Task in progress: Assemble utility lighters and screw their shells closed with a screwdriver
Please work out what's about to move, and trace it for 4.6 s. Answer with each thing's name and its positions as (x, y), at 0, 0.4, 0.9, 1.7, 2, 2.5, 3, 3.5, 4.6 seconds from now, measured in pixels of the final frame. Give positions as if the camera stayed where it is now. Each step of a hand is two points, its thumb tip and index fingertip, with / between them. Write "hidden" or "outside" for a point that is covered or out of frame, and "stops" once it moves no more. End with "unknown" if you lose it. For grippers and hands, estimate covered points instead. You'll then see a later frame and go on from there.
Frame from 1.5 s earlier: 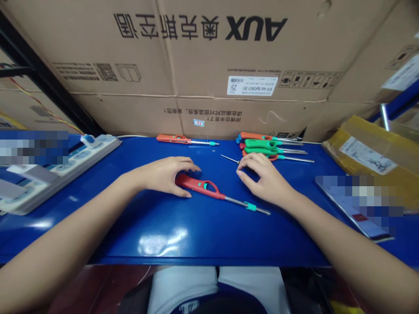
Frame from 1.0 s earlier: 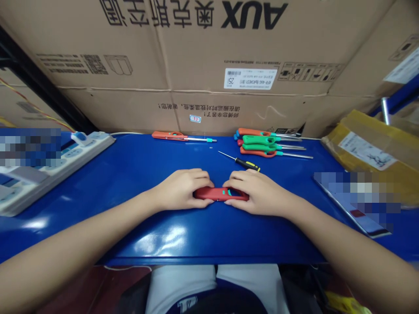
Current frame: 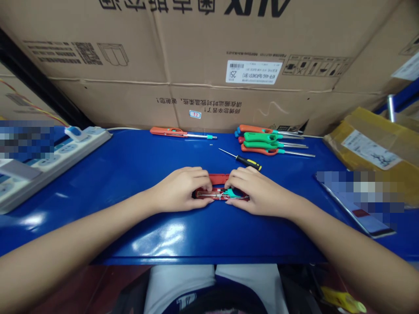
teal plastic trigger: (231, 194) (230, 191) (230, 186) (237, 188) (239, 187) (239, 189) (240, 191) (240, 193) (231, 186)
small gas tank with metal valve: (208, 194) (210, 201) (210, 200) (213, 204) (212, 203) (212, 202) (208, 202) (202, 181) (213, 180)
metal lighter nozzle with wired igniter: (259, 195) (264, 193) (271, 190) (276, 191) (277, 190) (277, 191) (248, 199) (249, 197) (252, 206)
left hand: (212, 200)/(209, 194) (216, 211)/(212, 200) (218, 212)/(216, 199) (218, 212)/(217, 200) (216, 210)/(217, 197) (218, 208)/(214, 201) (213, 206)/(212, 202) (209, 182)/(210, 179) (213, 201)/(214, 191)
right hand: (228, 204)/(228, 193) (229, 199)/(231, 190) (228, 190)/(228, 183) (234, 191)/(231, 190) (238, 187)/(231, 188) (231, 205)/(233, 205) (235, 208)/(238, 208) (234, 203)/(236, 195) (239, 185)/(242, 186)

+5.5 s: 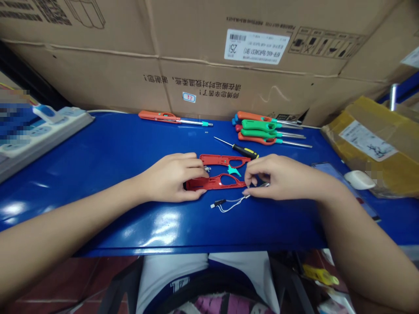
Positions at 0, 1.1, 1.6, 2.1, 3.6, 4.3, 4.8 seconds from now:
metal lighter nozzle with wired igniter: (255, 188) (250, 181) (248, 183) (247, 185) (254, 186) (241, 187) (240, 186)
left hand: (205, 189)/(207, 181) (206, 186)/(210, 184) (207, 186)/(212, 186) (209, 185)/(215, 182) (210, 188)/(217, 186) (209, 185)/(210, 187) (208, 178)/(212, 179)
right hand: (246, 190)/(254, 189) (244, 185)/(245, 182) (243, 188)/(231, 186) (239, 189)/(232, 191) (256, 188)/(240, 190) (233, 188)/(231, 190) (231, 191)/(229, 191)

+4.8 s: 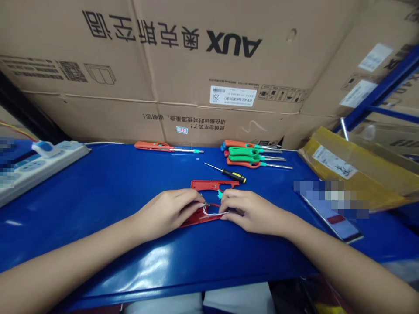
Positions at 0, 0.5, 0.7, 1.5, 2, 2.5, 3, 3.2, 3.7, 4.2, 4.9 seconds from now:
teal plastic trigger: (220, 194) (220, 194) (220, 194) (220, 194) (220, 194) (220, 194) (220, 194) (220, 200) (213, 201) (207, 200) (223, 197)
metal lighter nozzle with wired igniter: (230, 212) (233, 213) (234, 213) (238, 218) (238, 215) (239, 215) (238, 213) (238, 213) (234, 214) (234, 216) (238, 216)
right hand: (222, 218)/(221, 218) (226, 216)/(221, 216) (226, 217)/(219, 217) (230, 226)/(221, 217) (236, 217)/(236, 222) (236, 216)/(241, 223) (229, 200)/(234, 199) (229, 197)/(231, 199) (230, 203)/(221, 201) (234, 201)/(210, 201) (230, 199)/(225, 198)

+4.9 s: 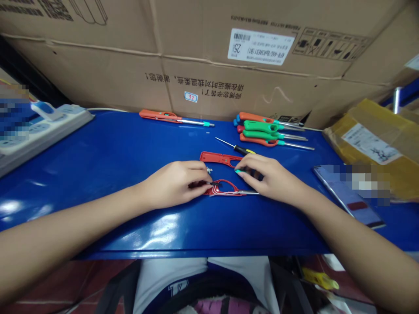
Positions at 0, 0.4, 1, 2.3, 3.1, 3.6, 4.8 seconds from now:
teal plastic trigger: (238, 172) (240, 171) (231, 180) (225, 187) (224, 186) (224, 188) (224, 192)
left hand: (210, 187)/(212, 186) (210, 186)/(213, 186) (210, 186)/(211, 187) (214, 186)/(214, 190) (213, 185)/(216, 185) (210, 199)/(218, 190) (211, 198)/(217, 193)
right hand: (242, 175)/(236, 174) (242, 171)/(236, 162) (244, 183)/(245, 186) (236, 192)/(235, 197) (236, 192)/(235, 198) (236, 193)/(237, 198) (237, 197)/(237, 203)

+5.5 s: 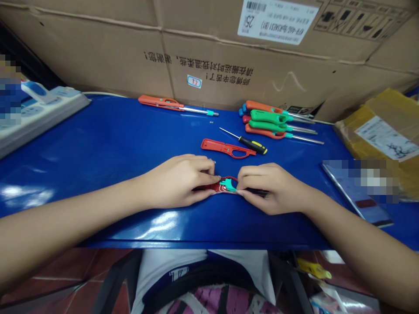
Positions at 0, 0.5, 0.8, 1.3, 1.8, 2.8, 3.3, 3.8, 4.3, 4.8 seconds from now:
left hand: (214, 191)/(221, 186) (215, 191)/(221, 187) (215, 190)/(224, 181) (216, 191)/(224, 185) (218, 188)/(222, 182) (218, 187)/(225, 183) (213, 187)/(231, 178) (212, 189)/(229, 184) (213, 191)/(229, 185) (217, 190)/(230, 179)
right hand: (241, 192)/(242, 197) (242, 190)/(242, 197) (239, 189)/(238, 190) (239, 188)/(229, 185) (233, 183)/(230, 180) (233, 188)/(235, 182) (233, 180)/(241, 181) (248, 187)/(246, 187) (247, 191)/(241, 191) (235, 193)/(229, 189)

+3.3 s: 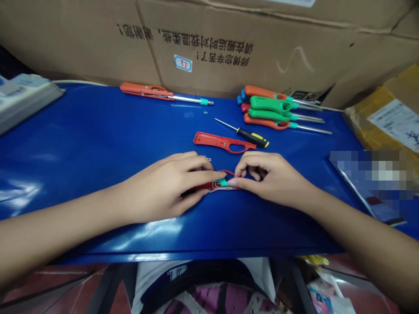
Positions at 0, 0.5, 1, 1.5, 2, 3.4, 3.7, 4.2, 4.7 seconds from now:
red lighter body shell: (213, 184) (215, 180) (214, 180) (215, 185) (210, 178) (217, 176) stops
teal plastic trigger: (223, 182) (222, 179) (221, 180) (223, 182) (223, 177) (229, 175) (230, 174) stops
small gas tank with metal valve: (208, 160) (208, 160) (208, 160) (208, 160) (191, 160) (205, 167) (207, 172) (208, 172) (210, 175)
metal lighter nozzle with wired igniter: hidden (256, 184) (248, 188) (248, 187) (248, 186) (259, 180) (268, 180) (285, 179) (283, 181)
left hand: (207, 189)/(228, 178) (207, 192)/(226, 185) (207, 194)/(226, 186) (211, 192)/(227, 179) (202, 162)/(199, 159) (211, 170)/(221, 165) (212, 175)/(223, 170) (215, 176)/(224, 171) (216, 177)/(224, 173)
right hand: (230, 180)/(240, 181) (247, 188)/(245, 187) (246, 193)/(239, 192) (233, 195)/(226, 190) (234, 188)/(231, 188) (243, 181)/(234, 182) (242, 172)/(236, 173) (234, 175)/(230, 172) (232, 177)/(229, 179)

